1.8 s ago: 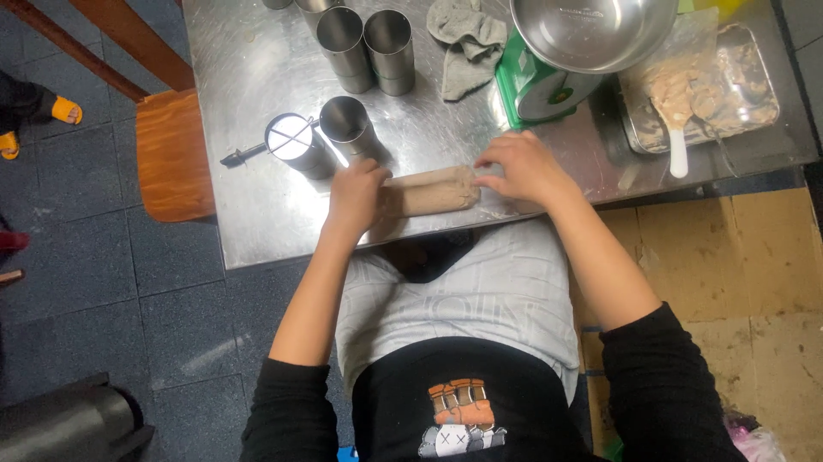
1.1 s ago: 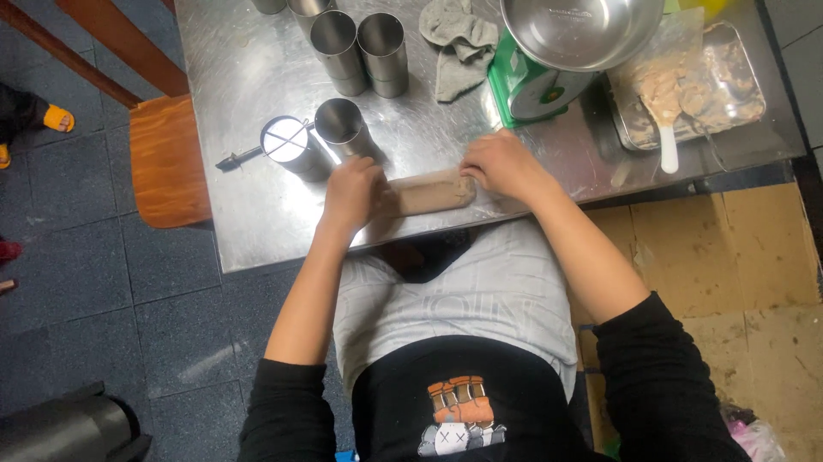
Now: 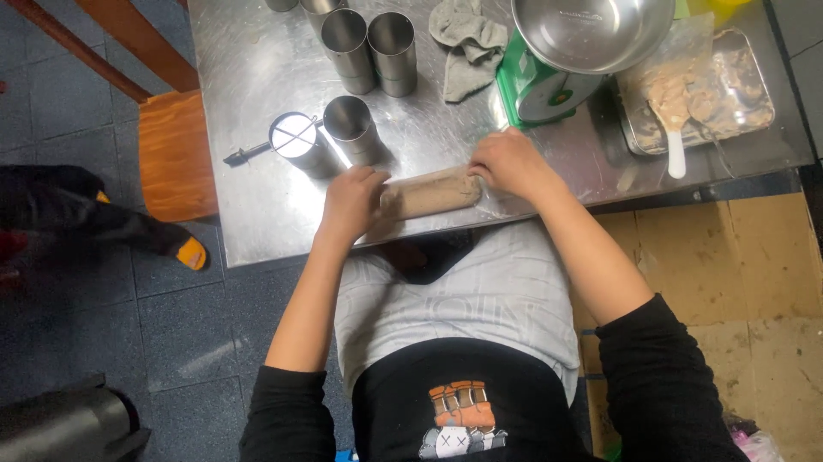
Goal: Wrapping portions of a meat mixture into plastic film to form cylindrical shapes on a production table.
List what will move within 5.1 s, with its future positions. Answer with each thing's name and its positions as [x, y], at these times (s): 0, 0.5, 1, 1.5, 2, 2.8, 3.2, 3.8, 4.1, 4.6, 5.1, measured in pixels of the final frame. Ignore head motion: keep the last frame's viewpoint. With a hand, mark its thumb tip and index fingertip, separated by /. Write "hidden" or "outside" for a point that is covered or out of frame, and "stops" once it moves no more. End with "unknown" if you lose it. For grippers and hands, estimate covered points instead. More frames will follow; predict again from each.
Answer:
left hand: [379, 189]/[388, 182] [369, 199]/[376, 177] [345, 190]/[346, 196] [345, 204]/[336, 205] [340, 204]/[318, 197] [381, 206]/[375, 193] [402, 185]/[399, 191] [397, 192]/[402, 179] [395, 196]/[396, 191] [388, 197]/[390, 193] [399, 193]/[407, 194]
right hand: [469, 173]/[476, 169] [469, 166]/[475, 164] [471, 168]/[477, 164] [471, 167]/[477, 163] [471, 167]/[477, 164] [459, 180]/[464, 168] [452, 182]/[458, 173] [456, 180]/[457, 168] [465, 179]/[469, 173] [458, 185]/[460, 172] [428, 193]/[429, 188]

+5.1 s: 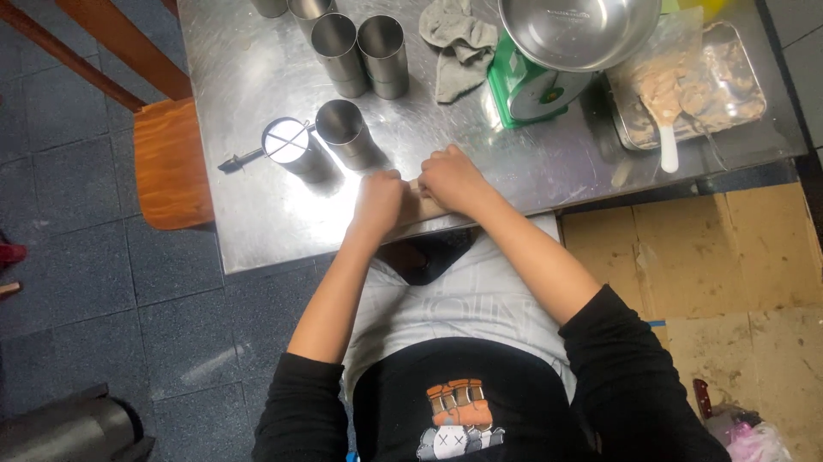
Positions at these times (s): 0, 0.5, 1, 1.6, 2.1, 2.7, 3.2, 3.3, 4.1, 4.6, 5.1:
left hand: [396, 195]/[404, 195] [406, 192]/[404, 191] [382, 190]/[382, 189] [390, 188]/[391, 189] [389, 188]/[387, 189] [365, 198]/[366, 192] [339, 187]/[336, 183] [333, 191]/[329, 185] [333, 200]/[331, 200] [335, 199]/[330, 198] [327, 197]/[322, 199]
right hand: [426, 194]/[426, 189] [428, 183]/[432, 184] [413, 181]/[422, 179] [403, 191]/[405, 185] [424, 183]/[436, 180] [452, 177]/[459, 172] [475, 162]/[474, 154] [487, 162]/[487, 153] [508, 149]/[504, 158] [518, 155]/[516, 161] [517, 153]/[515, 157]

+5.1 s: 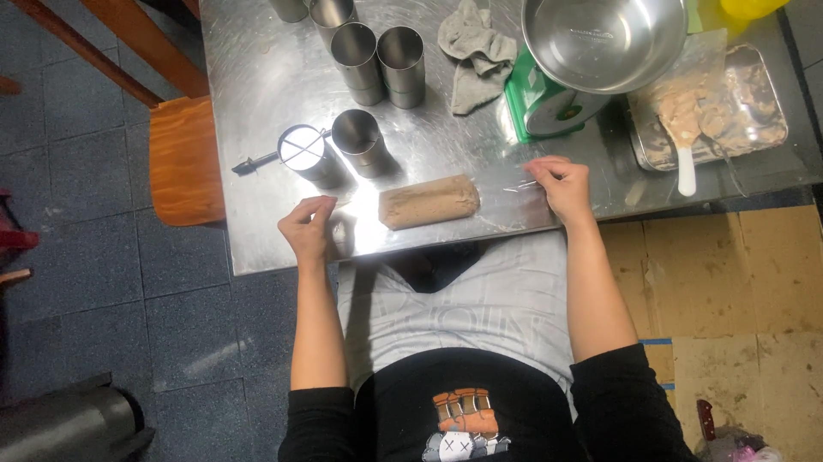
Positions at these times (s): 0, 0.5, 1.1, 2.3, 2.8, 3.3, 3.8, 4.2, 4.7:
left hand: [336, 200]/[331, 203] [337, 194]/[329, 200] [403, 206]/[397, 164] [399, 217]/[400, 217] [340, 241]/[342, 234] [344, 186]/[335, 186] [292, 207]/[288, 196] [365, 227]/[357, 195] [359, 254]/[340, 217]
right hand: [529, 165]/[527, 169] [527, 159]/[536, 159] [449, 190]/[457, 145] [452, 203]/[454, 203] [435, 203]/[431, 186] [390, 222]/[382, 187] [387, 234]/[378, 190] stops

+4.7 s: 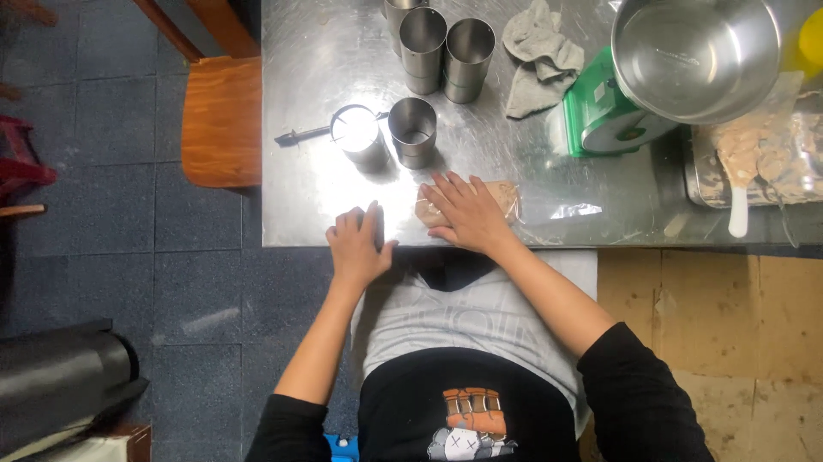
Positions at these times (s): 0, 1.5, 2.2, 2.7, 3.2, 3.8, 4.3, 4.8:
left hand: [390, 246]/[377, 206] [348, 203]/[349, 188] [404, 219]/[403, 217] [408, 219]/[405, 221] [415, 223]/[410, 225] [411, 222]/[413, 223] [410, 224]/[409, 224] [406, 217]/[407, 210]
right hand: [427, 234]/[422, 187] [428, 239]/[421, 190] [415, 226]/[414, 193] [416, 215]/[419, 213] stops

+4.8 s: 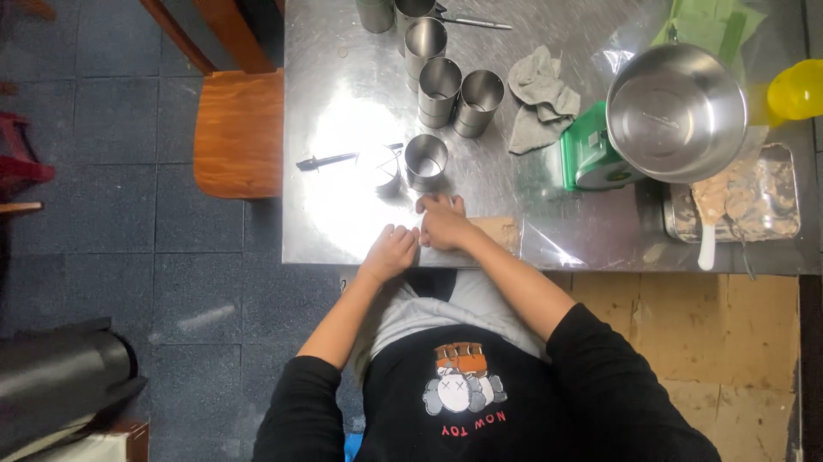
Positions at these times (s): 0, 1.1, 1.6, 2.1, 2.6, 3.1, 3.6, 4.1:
green-handled scissors: [460, 21] [460, 21] [460, 21] [460, 21] [460, 21] [444, 12] [470, 48] [491, 72]
left hand: [417, 241]/[418, 234] [414, 240]/[410, 236] [410, 250]/[405, 238] [396, 242]/[395, 236] [396, 247]/[397, 245] [403, 244]/[395, 245] stops
right hand: [421, 242]/[426, 241] [421, 246]/[423, 245] [423, 244]/[428, 243] [410, 246]/[415, 244] [438, 255]/[443, 247] [461, 27]/[459, 7] [482, 79]/[491, 81] [495, 49]/[486, 45]

